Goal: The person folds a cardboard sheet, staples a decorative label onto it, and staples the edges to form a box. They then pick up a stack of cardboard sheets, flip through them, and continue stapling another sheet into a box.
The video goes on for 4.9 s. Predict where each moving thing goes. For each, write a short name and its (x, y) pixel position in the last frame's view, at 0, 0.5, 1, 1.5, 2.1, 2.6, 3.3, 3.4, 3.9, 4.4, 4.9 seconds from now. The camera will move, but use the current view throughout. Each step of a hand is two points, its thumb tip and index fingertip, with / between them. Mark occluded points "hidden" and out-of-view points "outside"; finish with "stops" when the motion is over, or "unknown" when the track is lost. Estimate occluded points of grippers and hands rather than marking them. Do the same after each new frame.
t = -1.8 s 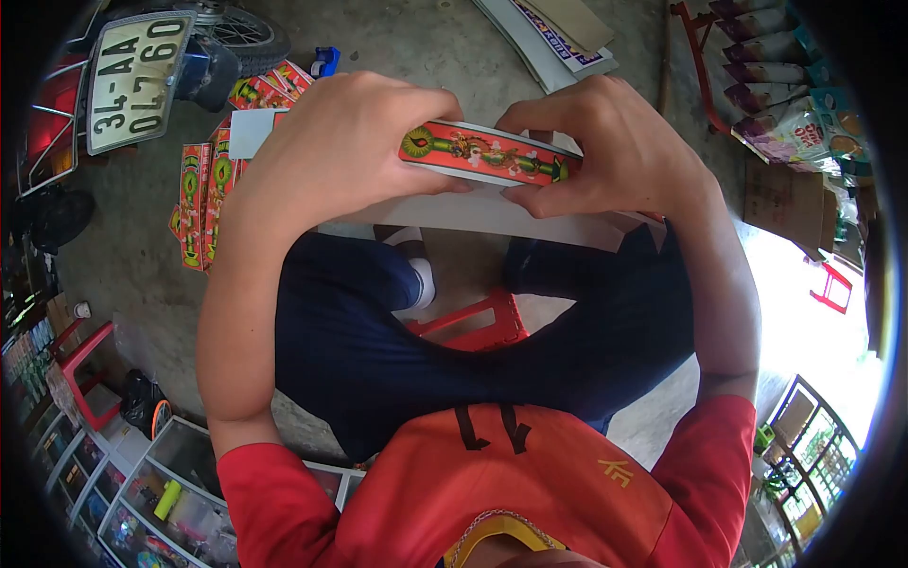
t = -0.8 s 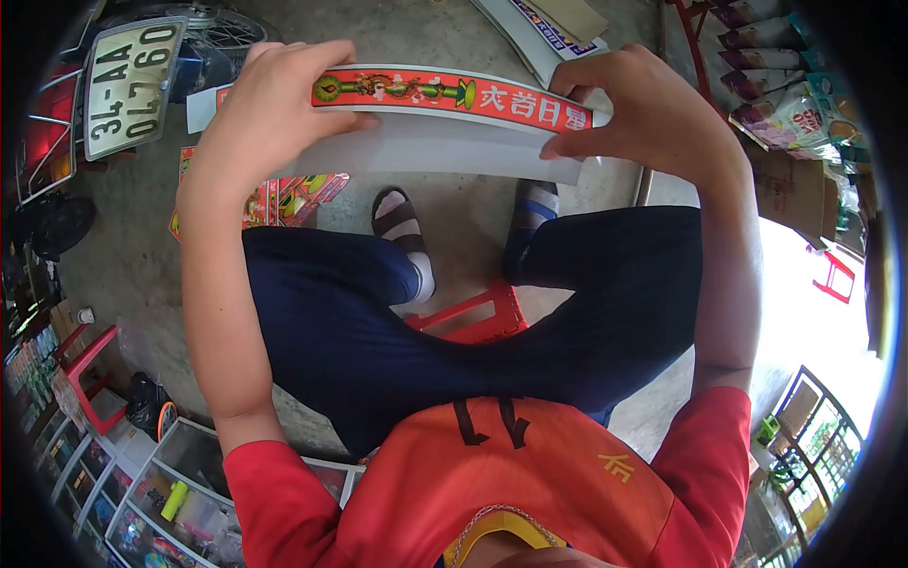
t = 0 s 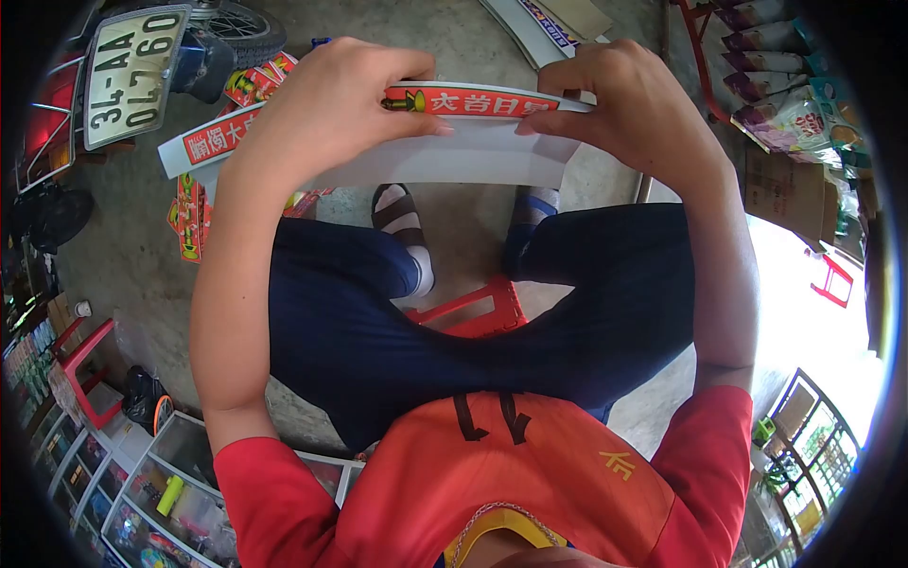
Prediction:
red printed cardboard box sheet: (404, 145) (392, 158) (393, 167) (399, 175) (411, 168) (446, 152) (448, 150) (448, 159) (453, 159) (500, 139) (476, 120)
left hand: (445, 126)/(407, 87) (433, 125)/(402, 109) (441, 133)/(413, 126) (445, 142)/(424, 131) (442, 135)/(442, 127) (430, 131)/(426, 119) (410, 115)/(398, 101) (421, 119)/(408, 107) (432, 123)/(432, 111) (410, 125)/(412, 115) (420, 115)/(414, 107)
right hand: (530, 129)/(551, 100) (526, 131)/(537, 105) (528, 125)/(536, 113) (518, 131)/(511, 126) (499, 136)/(498, 126) (506, 130)/(511, 122) (501, 126)/(514, 111) (485, 129)/(500, 113) (484, 138)/(503, 119) (528, 119)/(544, 110) (521, 115)/(538, 109)

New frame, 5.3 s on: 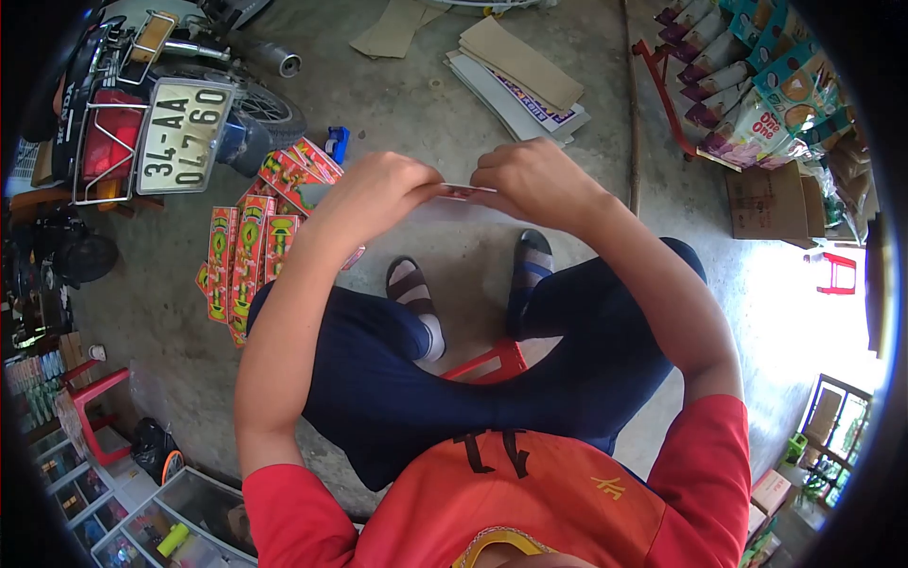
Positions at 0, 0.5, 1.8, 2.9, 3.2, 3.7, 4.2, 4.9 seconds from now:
red printed cardboard box sheet: (451, 196) (466, 174) (450, 141) (439, 150) stops
stack of flat cardboard sheets: (516, 78) (516, 78) (516, 78) (516, 78) (516, 78) (516, 78) (503, 77) (486, 54)
left hand: (439, 192)/(435, 184) (409, 188)/(407, 139) (397, 188)/(385, 161) (430, 202)/(420, 192) (464, 201)/(460, 197) (486, 160)/(486, 164) (508, 108)/(491, 122) (511, 102)/(507, 104)
right hand: (481, 193)/(496, 192) (497, 166)/(511, 155) (474, 181)/(478, 188) (478, 182)/(485, 179) (499, 182)/(503, 174) (546, 124)/(564, 106) (547, 87)/(568, 71) (546, 74)/(546, 88)

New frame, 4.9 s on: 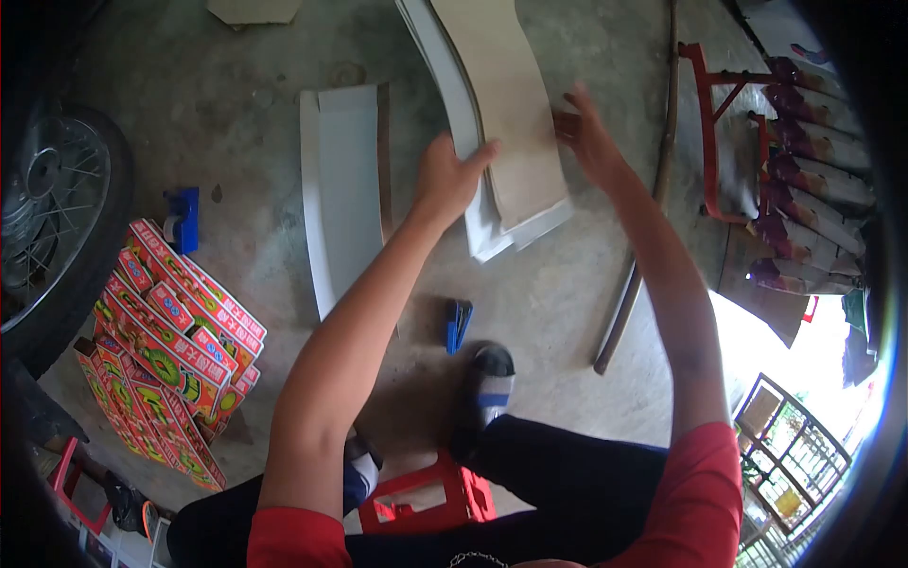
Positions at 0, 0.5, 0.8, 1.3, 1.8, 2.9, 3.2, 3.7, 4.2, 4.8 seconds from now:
stack of flat cardboard sheets: (494, 106) (645, 65) (711, 214) (698, 294) (679, 320) (682, 409) (742, 486) hidden hidden hidden
left hand: (498, 146)/(486, 138) (519, 162)/(503, 132) (525, 205)/(520, 142) (539, 249)/(509, 182) (522, 247)/(495, 196) (542, 249)/(512, 215) (610, 220)/(524, 119) unknown
right hand: (573, 86)/(556, 97) (666, 85)/(630, 71) (662, 156)/(615, 121) (660, 188)/(653, 137) (644, 192)/(632, 151) (700, 200)/(655, 174) (798, 208)/(712, 99) unknown

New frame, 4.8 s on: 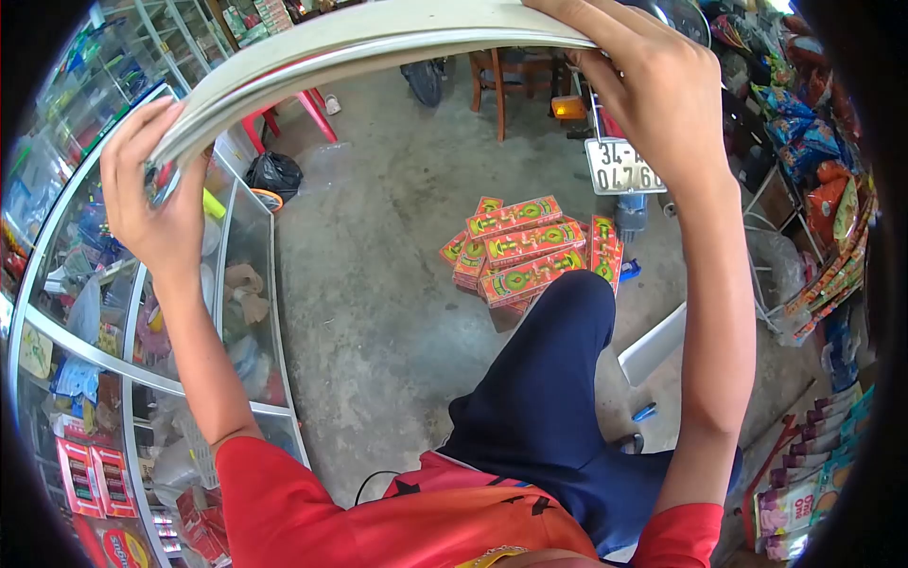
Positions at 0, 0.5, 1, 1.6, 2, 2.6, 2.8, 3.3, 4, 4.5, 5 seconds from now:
stack of flat cardboard sheets: (376, 40) (321, 16) (316, 24) (622, 105) (717, 226) (707, 305) (714, 306) (710, 318) (705, 320) (705, 319) (705, 329)
left hand: (192, 130)/(174, 101) (125, 156)/(100, 132) (125, 175)/(57, 183) (610, 164)/(566, 135) (747, 258)/(703, 218) (725, 287)/(715, 286) (732, 286)/(721, 298) (727, 287)/(721, 298) (724, 289)/(716, 298) (710, 252)/(714, 272) (723, 291)/(717, 301)
right hand: (582, 56)/(552, 3) (570, 13)/outside outside (683, 163)/(698, 138) (737, 286)/(746, 281) (732, 312)/(728, 302) (736, 317)/(730, 309) (731, 327)/(728, 321) (722, 325)/(722, 320) (753, 324)/(737, 327) (713, 330)/(722, 321)

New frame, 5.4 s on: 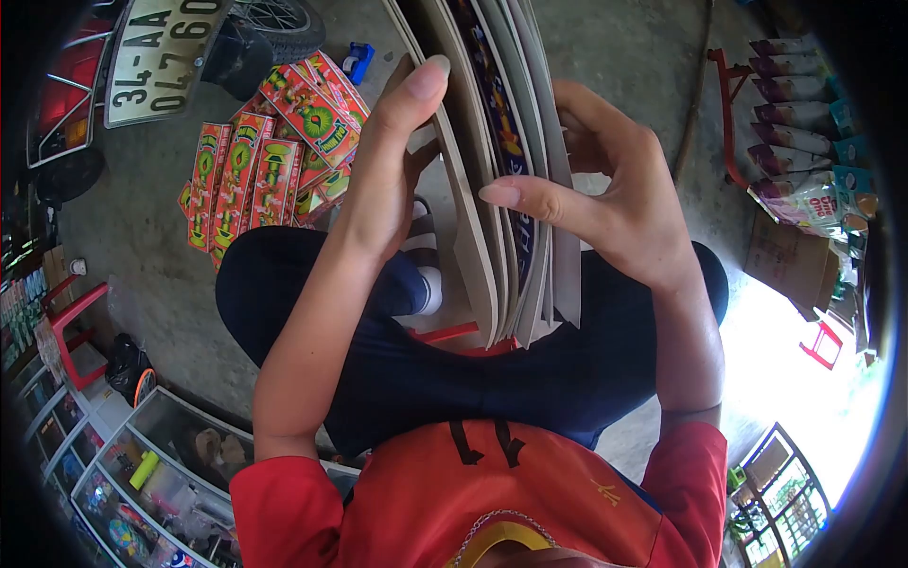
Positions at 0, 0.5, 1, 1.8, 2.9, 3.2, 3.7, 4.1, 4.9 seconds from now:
red printed cardboard box sheet: hidden hidden hidden hidden (453, 96) (466, 88) (793, 398) hidden (798, 175)
stack of flat cardboard sheets: (497, 128) (501, 144) (508, 156) (550, 103) (583, 96) stops
blue stapler: hidden hidden hidden hidden (538, 156) (555, 165) (774, 505) hidden (824, 216)
left hand: (412, 55)/(464, 58) (442, 77)/(478, 62) (427, 77)/(438, 53) (448, 34)/(432, 42) (429, 117)/(412, 116) (439, 97)/(432, 95) (649, 64)/(620, 47) (796, 381)/(790, 353) (735, 57)/(730, 84)
right hand: (497, 199)/(515, 97) (490, 212)/(508, 104) (497, 209)/(512, 103) (588, 88)/(580, 71) (514, 174)/(547, 172) (541, 156)/(548, 167) (760, 265)/(748, 244) (818, 282)/(814, 256) (697, 191)/(711, 148)

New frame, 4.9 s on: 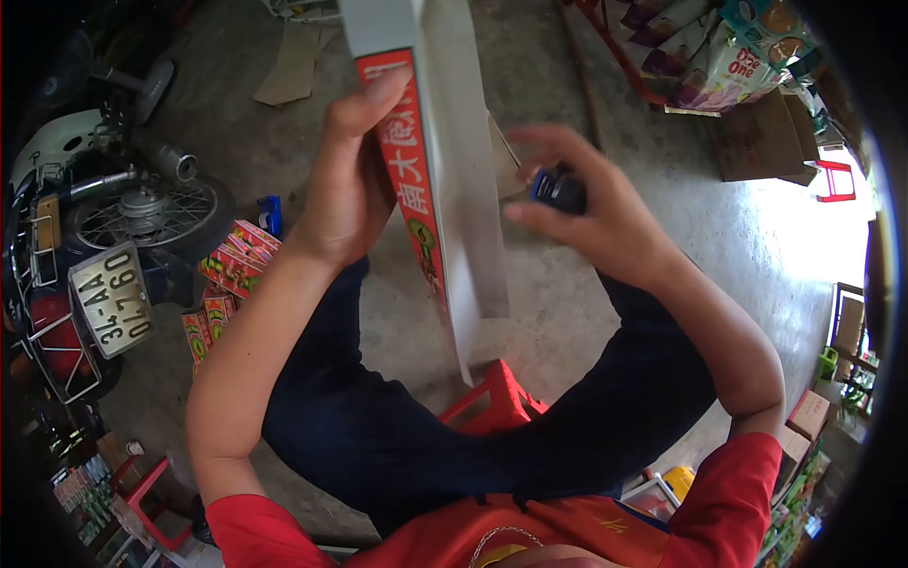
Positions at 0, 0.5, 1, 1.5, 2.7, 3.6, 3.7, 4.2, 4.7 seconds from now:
red printed cardboard box sheet: (447, 185) (480, 218) (478, 212) (474, 282) (441, 308) (434, 309) (433, 308) (414, 241) (436, 225)
blue stapler: (559, 190) (641, 184) (608, 189) (604, 212) (586, 225) (627, 211) (606, 183) (574, 205) (559, 244)
left hand: (376, 69)/(454, 72) (508, 214)/(464, 90) (504, 245)/(454, 93) (471, 206)/(464, 109) (379, 131)/(495, 158) (371, 145)/(475, 115) (433, 180)/(481, 127) (441, 243)/(435, 133) (466, 260)/(473, 172)
right hand: (521, 210)/(519, 142) (560, 174)/(546, 119) (527, 199)/(501, 128) (519, 227)/(525, 123) (544, 206)/(517, 141) (540, 199)/(557, 123) (588, 195)/(582, 107) (569, 143)/(511, 136) (541, 183)/(513, 230)

